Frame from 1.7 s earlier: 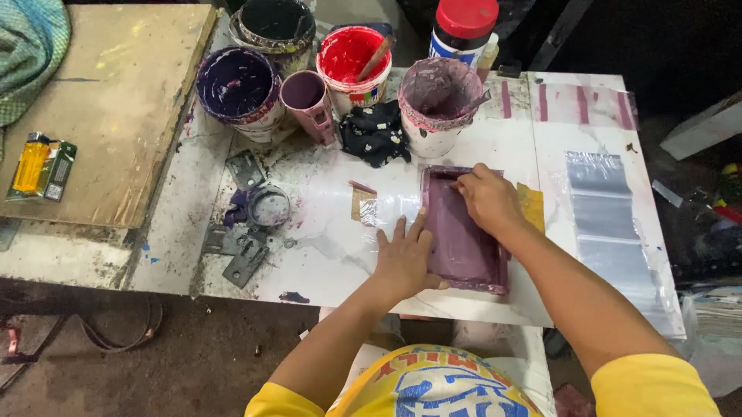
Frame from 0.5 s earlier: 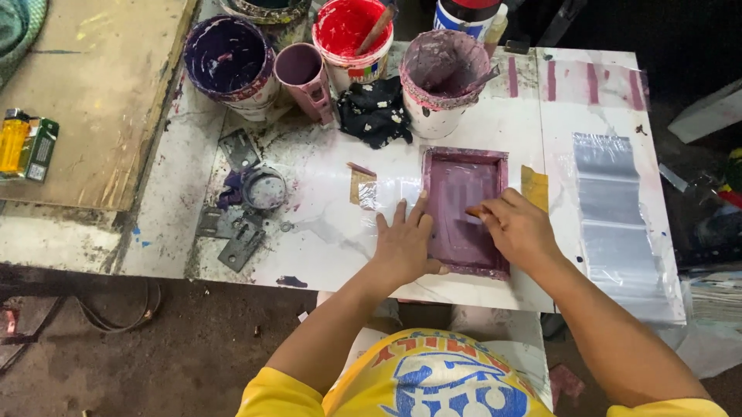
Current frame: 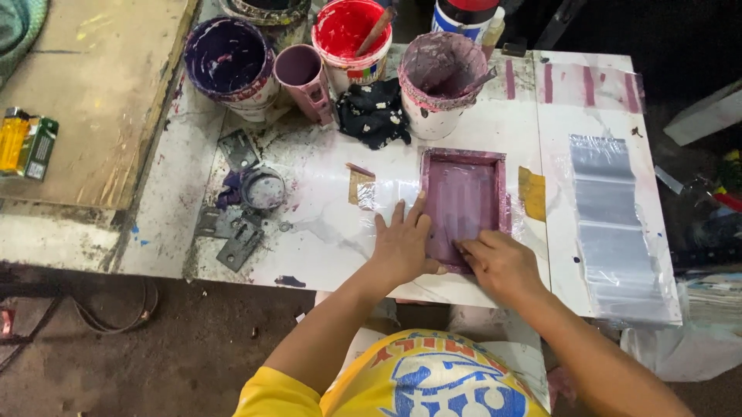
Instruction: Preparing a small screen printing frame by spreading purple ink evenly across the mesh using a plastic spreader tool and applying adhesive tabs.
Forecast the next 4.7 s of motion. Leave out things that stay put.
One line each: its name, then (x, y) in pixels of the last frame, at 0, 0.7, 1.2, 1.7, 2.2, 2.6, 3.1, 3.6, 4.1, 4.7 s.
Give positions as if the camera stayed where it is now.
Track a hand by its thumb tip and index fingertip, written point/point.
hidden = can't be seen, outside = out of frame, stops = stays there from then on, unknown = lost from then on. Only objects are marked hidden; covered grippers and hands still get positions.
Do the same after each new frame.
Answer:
left hand: (444, 270)/(426, 229) (440, 263)/(426, 231) (440, 265)/(425, 229) (439, 259)/(426, 231) (439, 242)/(426, 231) (440, 246)/(425, 229) (409, 246)/(396, 220) (397, 237)/(386, 220) (391, 233)/(370, 212) (396, 234)/(383, 203)
right hand: (464, 254)/(464, 249) (471, 258)/(466, 255) (467, 250)/(468, 247) (463, 267)/(464, 259) (475, 270)/(477, 258) (468, 271)/(473, 254) (523, 254)/(524, 240) (524, 250)/(514, 236) (524, 255)/(519, 241) (529, 251)/(524, 235)

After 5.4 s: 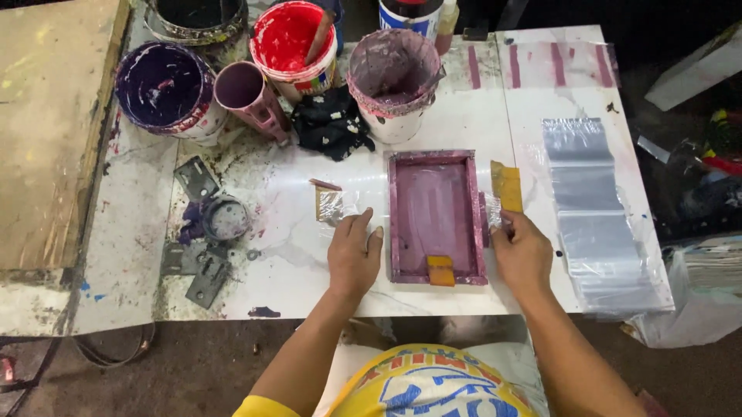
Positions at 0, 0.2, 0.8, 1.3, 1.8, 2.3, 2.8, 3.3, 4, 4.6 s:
small purple screen printing frame: (436, 217) (436, 217) (435, 217) (434, 218) (435, 215) (433, 209) (412, 216) (396, 226) (416, 223) (417, 237)
clear plastic strip with purple stripes: (385, 207) (384, 207) (385, 201) (384, 200) (384, 200) (485, 213) (471, 218) (476, 219) (487, 217) (483, 216)
left hand: (376, 230)/(370, 212) (368, 227)/(364, 211) (402, 227)/(386, 217) (402, 223)/(386, 214) (398, 223)/(386, 218) (394, 219)/(387, 213) (372, 226)/(366, 222) (358, 236)/(352, 229) (380, 228)/(369, 220) (376, 240)/(371, 241)
right hand: (493, 233)/(500, 217) (494, 230)/(500, 215) (497, 229)/(499, 216) (499, 228)/(500, 218) (498, 229)/(505, 225) (500, 229)/(505, 225) (501, 230)/(507, 225) (529, 226)/(534, 220) (543, 226)/(547, 220) (564, 219)/(567, 210)

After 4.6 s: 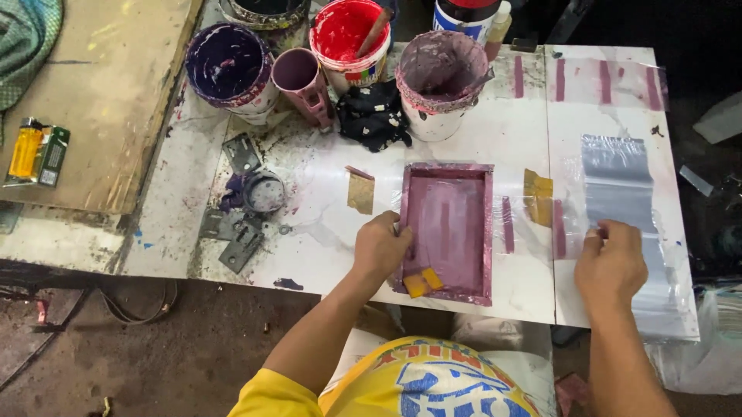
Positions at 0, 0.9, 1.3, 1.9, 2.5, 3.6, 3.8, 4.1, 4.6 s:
small purple screen printing frame: (446, 232) (456, 220) (461, 217) stops
left hand: (406, 230)/(400, 230) (418, 225)/(409, 216) (423, 222)/(413, 213) (425, 221)/(415, 213) (423, 223)/(413, 214) (427, 222)/(416, 213) (426, 222)/(417, 213) (425, 221)/(416, 212) (423, 223)/(416, 218)
right hand: (597, 234)/(601, 225) (518, 276)/(514, 271) (506, 276)/(509, 272) (509, 271)/(510, 270) (508, 267)/(510, 269) (511, 268)/(510, 270) (512, 268)/(510, 270) (513, 268)/(510, 269) (511, 275)/(509, 269)

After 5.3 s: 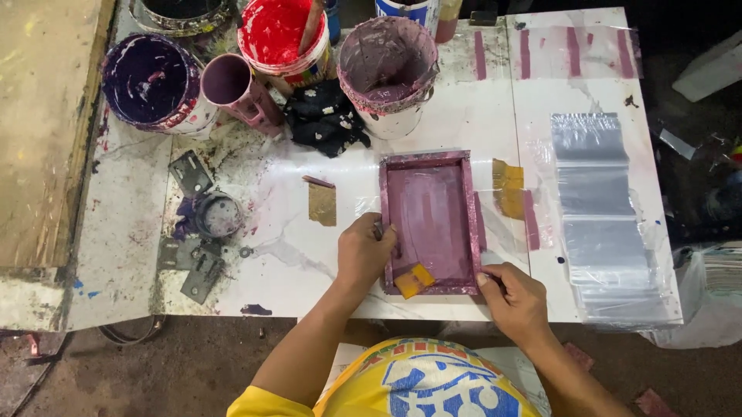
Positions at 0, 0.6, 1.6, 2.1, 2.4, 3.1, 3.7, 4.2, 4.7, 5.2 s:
small yellow plastic spreader: (414, 280) (414, 280) (414, 280) (414, 280) (414, 280) (414, 280) (414, 280) (414, 280) (412, 282) (430, 268)
left hand: (389, 229)/(385, 225) (392, 229)/(384, 223) (362, 244)/(361, 225) (397, 290)/(387, 242) (386, 286)/(368, 235) (367, 268)/(348, 228) (358, 266)/(341, 226) (356, 266)/(342, 226) (386, 282)/(379, 240) (380, 285)/(373, 241)
right hand: (483, 277)/(480, 272) (481, 275)/(481, 271) (480, 272)/(477, 268) (479, 273)/(476, 269) (478, 278)/(477, 269) (512, 276)/(500, 249) (518, 279)/(512, 247) (514, 281)/(511, 248) (408, 308)/(415, 281) (427, 274)/(435, 268)

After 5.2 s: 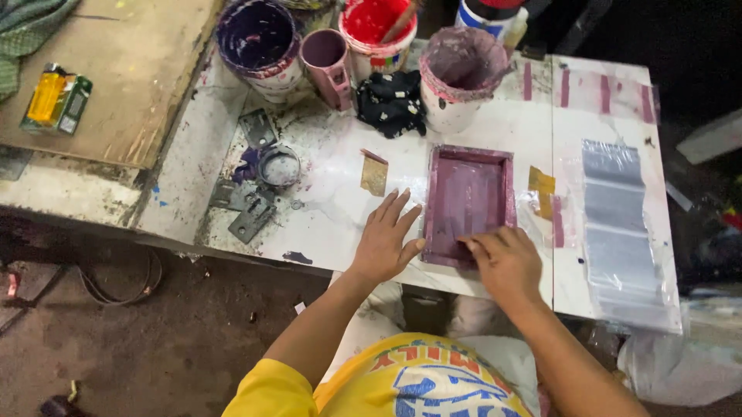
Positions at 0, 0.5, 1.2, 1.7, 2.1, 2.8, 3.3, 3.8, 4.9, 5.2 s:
small yellow plastic spreader: (466, 243) (470, 240) (482, 183) (475, 181) (460, 226) (456, 229) (467, 250) (483, 189) (475, 179) (471, 179)
left hand: (425, 244)/(419, 210) (441, 253)/(434, 219) (446, 271)/(434, 218) (444, 260)/(433, 219) stops
right hand: (466, 245)/(472, 242) (477, 240)/(480, 236) (482, 185)/(486, 174) (479, 183)/(476, 166) (464, 221)/(465, 220) (457, 226)/(467, 231) (476, 255)/(480, 253) (482, 186)/(488, 177) (480, 177)/(484, 175) (474, 181)/(478, 185)

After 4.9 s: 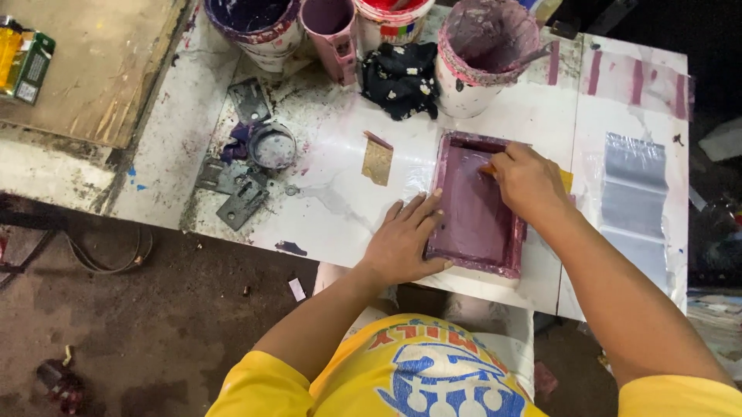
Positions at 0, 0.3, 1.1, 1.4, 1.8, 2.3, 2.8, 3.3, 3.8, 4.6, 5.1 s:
small yellow plastic spreader: (488, 169) (485, 171) (486, 179) (482, 170) (477, 228) (484, 165) (472, 239) (485, 166) (474, 225) (471, 180) (480, 223)
right hand: (493, 168)/(498, 166) (488, 174)/(493, 179) (486, 184)/(492, 182) (482, 173)/(486, 176) (481, 239)/(481, 240) (486, 166)/(493, 171) (478, 244)/(479, 245) (487, 169)/(491, 164) (478, 236)/(478, 232) (472, 186)/(469, 185) (486, 224)/(483, 222)

